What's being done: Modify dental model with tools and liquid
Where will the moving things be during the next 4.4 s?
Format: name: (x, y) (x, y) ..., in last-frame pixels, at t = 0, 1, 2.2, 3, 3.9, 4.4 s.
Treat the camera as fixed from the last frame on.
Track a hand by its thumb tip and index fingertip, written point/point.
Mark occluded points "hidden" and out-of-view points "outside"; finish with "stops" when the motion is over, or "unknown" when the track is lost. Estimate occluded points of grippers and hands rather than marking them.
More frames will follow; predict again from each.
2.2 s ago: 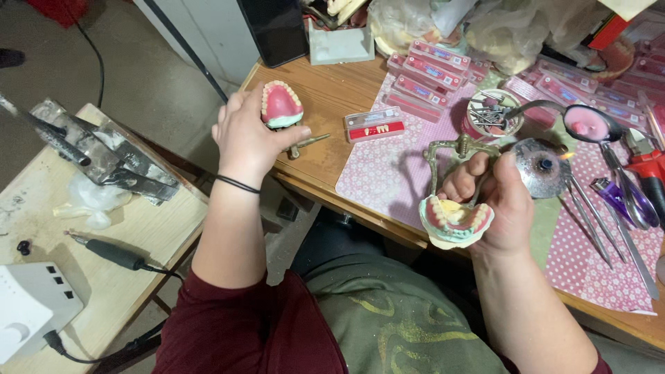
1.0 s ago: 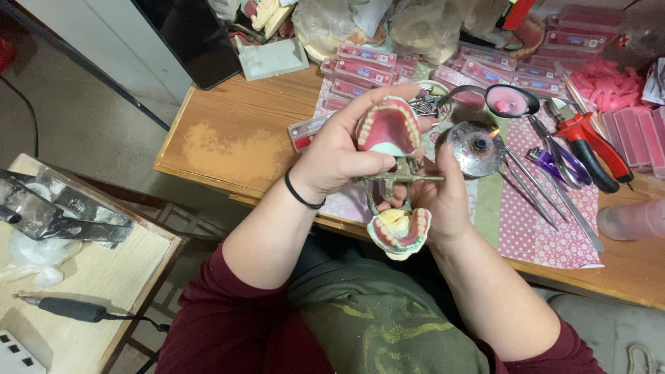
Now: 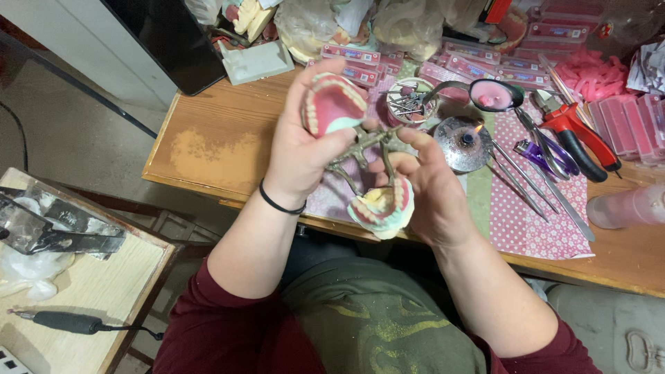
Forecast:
upper denture model on articulator arm: (335, 106) (378, 163) (362, 135) (370, 167) (374, 158) (368, 145)
lower denture model on articulator frame: (382, 209) (385, 191) (374, 168) (372, 192) (383, 188) (375, 188)
left hand: (357, 135)/(343, 67) (376, 241)/(398, 142) (371, 188)/(375, 110) (366, 210)/(389, 146) (368, 188)/(383, 131) (350, 138)/(385, 116)
right hand: (435, 177)/(402, 136) (413, 197)/(399, 163) (403, 190)/(382, 187) (383, 213)/(378, 167) (370, 211)/(386, 174) (364, 216)/(384, 178)

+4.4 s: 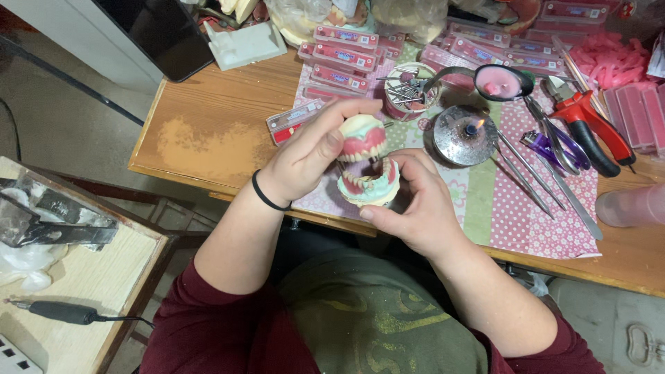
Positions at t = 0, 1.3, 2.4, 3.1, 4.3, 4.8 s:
upper denture model on articulator arm: (361, 138) (336, 86) (336, 91) (364, 106) (394, 172) (392, 170)
lower denture model on articulator frame: (369, 184) (367, 163) (369, 173) (380, 209) (393, 207) (391, 205)
left hand: (340, 131)/(379, 106) (347, 120)/(320, 61) (354, 112)/(341, 76) (382, 131)/(376, 97) (391, 166)/(413, 142) (387, 165)/(408, 140)
right hand: (358, 213)/(380, 172) (386, 262)/(378, 223) (384, 227)/(414, 170) (380, 238)/(405, 168) (382, 244)/(425, 157) (381, 241)/(425, 156)

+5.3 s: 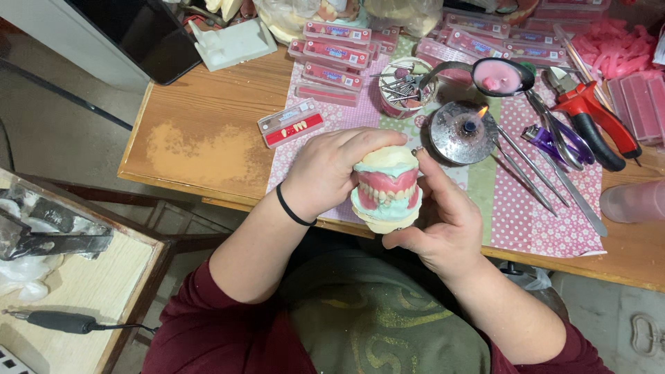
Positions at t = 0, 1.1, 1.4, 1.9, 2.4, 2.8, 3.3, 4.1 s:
upper denture model on articulator arm: (387, 170) (386, 170) (387, 166) (380, 142) (374, 130) stops
left hand: (381, 165)/(401, 139) (378, 165)/(399, 138) (374, 166)/(395, 134) (385, 166)/(380, 129) (384, 158)/(373, 125) stops

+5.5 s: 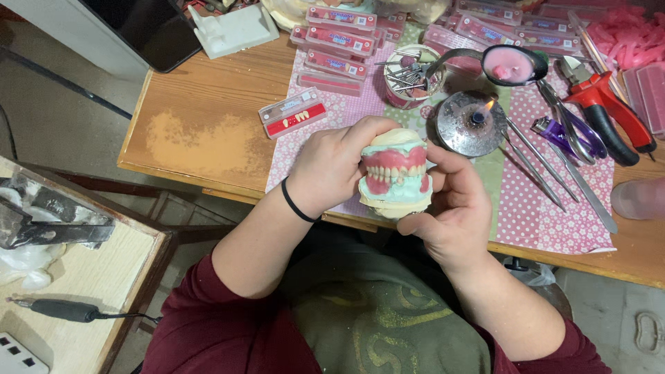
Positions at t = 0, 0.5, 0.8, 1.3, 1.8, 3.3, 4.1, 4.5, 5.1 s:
upper denture model on articulator arm: (394, 153) (393, 162) (391, 162) (391, 162) (392, 159) (379, 124) (376, 120) (378, 124) (369, 122)
lower denture model on articulator frame: (396, 191) (392, 201) (391, 202) (390, 203) (392, 199) (383, 185) (385, 197) stops
left hand: (384, 163)/(397, 128) (392, 172)/(399, 131) (393, 170)/(399, 130) (393, 170)/(399, 131) (391, 171)/(395, 131) (386, 151)/(375, 98) (385, 147)/(372, 95) (380, 149)/(377, 103) (386, 143)/(373, 102)
right hand: (398, 229)/(431, 148) (386, 241)/(426, 151) (385, 240)/(426, 152) (385, 241)/(424, 151) (391, 240)/(426, 151) (382, 218)/(424, 125) (384, 229)/(424, 135) (395, 152)/(400, 114) (380, 118)/(377, 112)

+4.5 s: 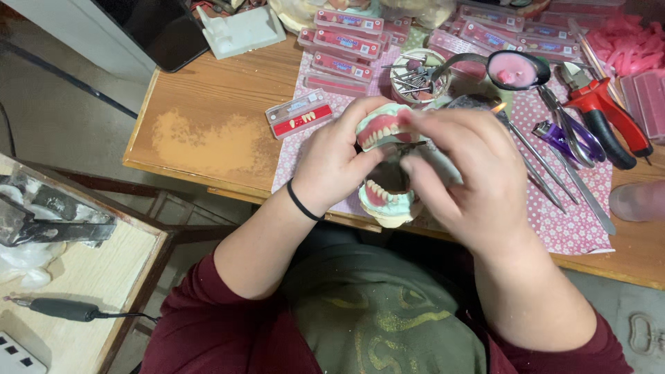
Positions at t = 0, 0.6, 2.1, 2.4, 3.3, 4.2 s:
right hand: (407, 153)/(413, 116) (393, 119)/(390, 114) (398, 114)/(393, 116) (397, 121)/(395, 117) (487, 140)/(488, 141) (545, 181)/(560, 174)

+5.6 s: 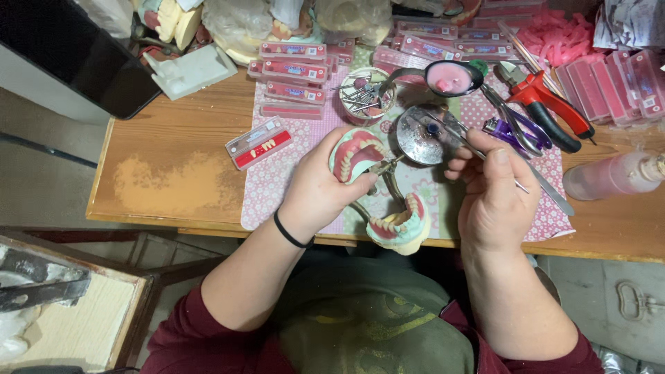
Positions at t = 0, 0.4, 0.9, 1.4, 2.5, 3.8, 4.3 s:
lower denture model on articulator frame: (400, 225) (408, 228) (402, 233) (402, 234) (412, 232) stops
thin metal wax carving tool: (477, 152) (486, 158) (485, 159) (487, 160) (487, 161) (488, 161) (464, 152)
right hand: (497, 151)/(474, 138) (493, 156)/(477, 149) (491, 158)/(478, 146) (491, 159)/(479, 152) (492, 161)/(481, 158) (493, 162)/(484, 159) (496, 174)/(475, 163)

